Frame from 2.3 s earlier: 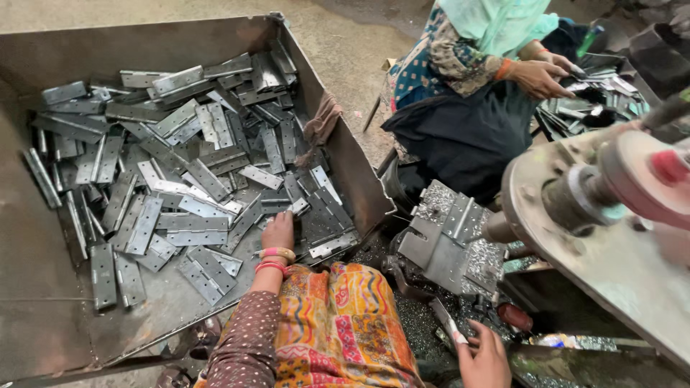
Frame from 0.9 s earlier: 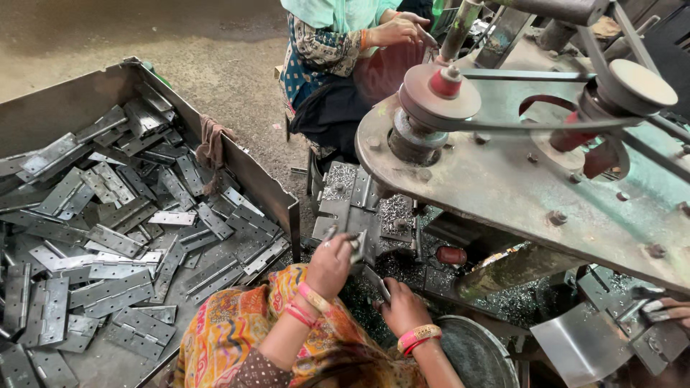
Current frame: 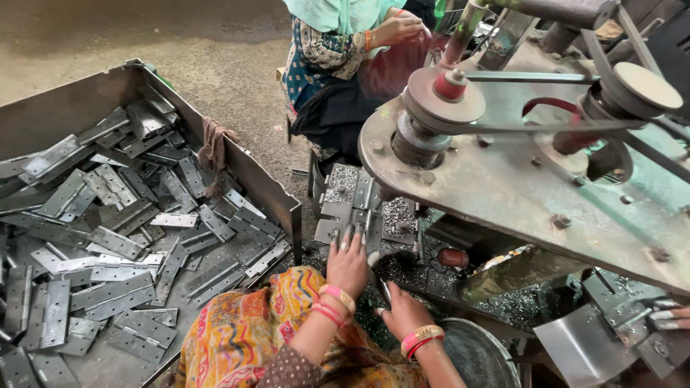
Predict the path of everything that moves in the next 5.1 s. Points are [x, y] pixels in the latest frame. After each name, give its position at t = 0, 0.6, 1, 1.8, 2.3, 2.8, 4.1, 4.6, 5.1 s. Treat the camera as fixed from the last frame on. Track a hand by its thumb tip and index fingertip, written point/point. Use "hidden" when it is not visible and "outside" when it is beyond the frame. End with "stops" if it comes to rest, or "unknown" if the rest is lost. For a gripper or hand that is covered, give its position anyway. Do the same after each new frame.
steel hinge: [364, 228] [363, 221] [362, 213] [366, 202] [369, 188] stops
steel hinge: [256, 227] [256, 227] [256, 227] [256, 227] [254, 228] [253, 229] [338, 222] [357, 234] [363, 233]
metal drill press lever: [385, 291] [378, 304] [378, 314] [380, 306] [385, 309] [385, 289] stops
left hand: [365, 256]/[360, 240] [355, 259]/[354, 247] [365, 240]/[358, 227] [368, 240]/[362, 235] [364, 228]/[365, 222] [262, 237]/[238, 230] [358, 249]/[341, 228] [372, 263]/[354, 246] [364, 254]/[360, 241]
right hand: [380, 311]/[392, 284] [377, 331]/[393, 320] [377, 331]/[388, 323] [376, 332]/[393, 313] [378, 329]/[389, 320] [396, 291]/[400, 277] [389, 292]/[394, 285] stops

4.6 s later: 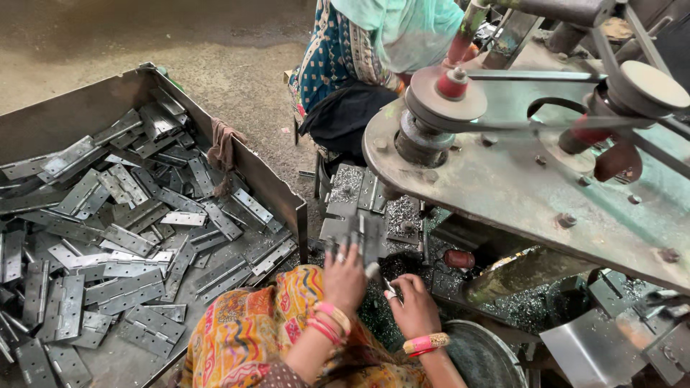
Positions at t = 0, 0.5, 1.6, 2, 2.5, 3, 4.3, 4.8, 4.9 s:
steel hinge: [359, 234] [365, 232] [364, 214] [365, 214] [369, 208] [369, 205] [373, 204] [381, 238] [379, 222]
metal drill press lever: [389, 288] [390, 291] [383, 308] [386, 295] [387, 292] [383, 302] [390, 291] [395, 295] [395, 295]
left hand: [374, 263]/[356, 245] [366, 253]/[363, 241] [365, 236]/[363, 223] [363, 246]/[361, 235] [366, 242]/[364, 236] [366, 236]/[365, 231] [367, 242]/[367, 233] [366, 245]/[365, 236] [371, 229]/[359, 220]
right hand: [388, 292]/[394, 284] [388, 293]/[394, 284] [378, 326]/[395, 311] [382, 317]/[398, 306] [381, 314]/[399, 305] [379, 323]/[398, 312] [396, 291]/[414, 273] [414, 285]/[431, 272] [414, 286]/[430, 274]

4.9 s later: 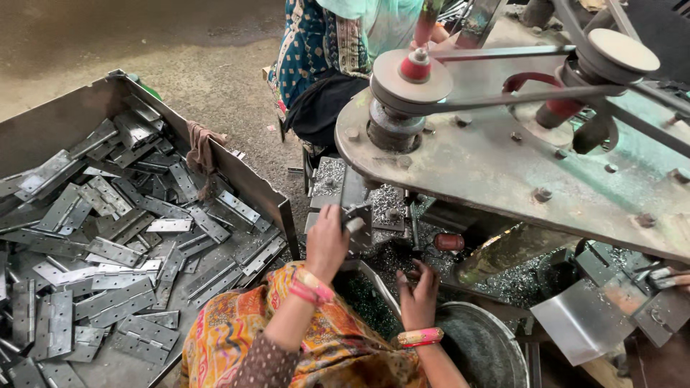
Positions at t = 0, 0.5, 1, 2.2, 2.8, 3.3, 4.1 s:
steel hinge: [356, 216] [353, 212] [352, 217] [353, 211] [354, 199] [347, 183] [357, 186]
metal drill press lever: [382, 288] [383, 294] [382, 295] [373, 296] [374, 295] [380, 303] [388, 284]
left hand: [351, 223]/[339, 215] [350, 226]/[338, 205] [358, 245]/[350, 233] [355, 239]/[347, 232] [355, 228]/[351, 222] [351, 222]/[353, 220] [224, 235]/[210, 234]
right hand: [399, 276]/[414, 264] [396, 277]/[408, 265] [388, 280]/[396, 271] [370, 321]/[390, 295] [371, 320]/[387, 305] [376, 324]/[385, 314] [403, 281]/[409, 268]

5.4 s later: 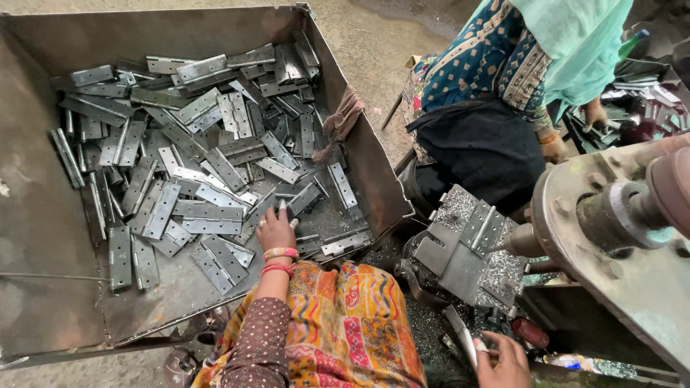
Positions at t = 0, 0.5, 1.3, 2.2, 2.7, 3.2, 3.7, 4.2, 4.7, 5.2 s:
steel hinge: [301, 202] [300, 197] [290, 195] [429, 248] [454, 268] [472, 259] [468, 259] [467, 251] [481, 236] [479, 225]
metal drill press lever: [461, 334] [462, 331] [462, 331] [472, 339] [471, 339] [445, 340] [453, 327] [437, 339] [441, 342] [438, 355]
left hand: [295, 221]/[284, 203] [297, 215]/[289, 202] [275, 212]/[268, 199] [413, 248]/[406, 232] [456, 300]/[444, 274] [457, 284]/[454, 274] [455, 289]/[453, 274] [456, 279]/[455, 263] [463, 275]/[459, 267] [464, 256]/[462, 249]
right hand: [479, 345]/[488, 333] [481, 345]/[489, 334] [478, 340]/[485, 330] [476, 343]/[483, 337] [473, 347]/[480, 340] [438, 366]/[456, 352] [445, 353]/[465, 345] [426, 363]/[450, 357] [428, 368]/[445, 364] [430, 367]/[444, 368]

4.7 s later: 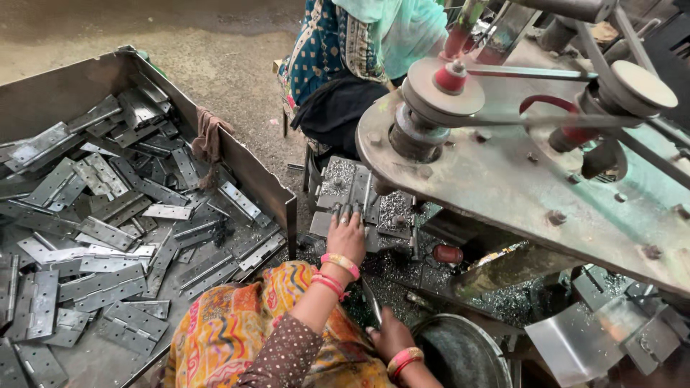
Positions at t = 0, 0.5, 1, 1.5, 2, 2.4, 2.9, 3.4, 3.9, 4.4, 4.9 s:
steel hinge: [364, 197] [361, 189] [364, 237] [349, 224] [362, 233] [359, 222] [360, 206] [364, 200] [361, 198] [369, 189] [364, 187]
metal drill press lever: [372, 303] [371, 315] [386, 291] [384, 289] [385, 293] [369, 312] [375, 296] [377, 287] [374, 294] [383, 308] [379, 288]
left hand: [362, 236]/[359, 231] [359, 220]/[357, 215] [359, 267]/[358, 255] [374, 230]/[372, 228] [362, 254]/[356, 238] [358, 245]/[352, 237] [358, 235]/[356, 226] [365, 232]/[359, 225] [360, 234]/[356, 228] [362, 230]/[360, 224] [201, 272]/[191, 256]
right hand: [368, 331]/[382, 320] [368, 328]/[381, 324] [390, 276]/[408, 261] [394, 279]/[419, 263] [389, 282]/[407, 264] [368, 335]/[383, 315] [374, 318]/[386, 303] [372, 314]/[389, 299] [368, 319]/[387, 304] [377, 329]/[392, 314] [394, 279]/[406, 261]

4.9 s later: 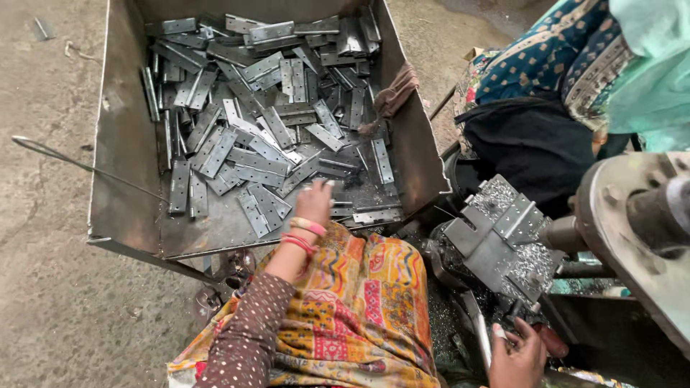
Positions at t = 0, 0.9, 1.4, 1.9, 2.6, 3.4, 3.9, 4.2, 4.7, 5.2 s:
steel hinge: [336, 208] [336, 208] [332, 205] [329, 196] [426, 217] [498, 260] [500, 259] [505, 243] [518, 235] [519, 233]
metal drill press lever: [477, 323] [477, 323] [477, 323] [477, 323] [472, 325] [475, 320] [444, 327] [456, 323] stops
left hand: [331, 201]/[331, 183] [315, 213]/[320, 193] [321, 215]/[315, 189] [316, 206]/[320, 191] [386, 214]/[406, 195] [478, 276]/[475, 260] [470, 279]/[474, 266] [479, 265]/[478, 253] [490, 266]/[486, 256] [487, 258]/[486, 249]
right hand: [497, 325]/[520, 319] [497, 328]/[520, 321] [498, 327]/[520, 321] [496, 328]/[515, 319] [485, 327]/[503, 322] [482, 326]/[498, 319] [424, 349]/[450, 344] [442, 339]/[463, 336] [442, 331]/[465, 333] [441, 336]/[464, 340]

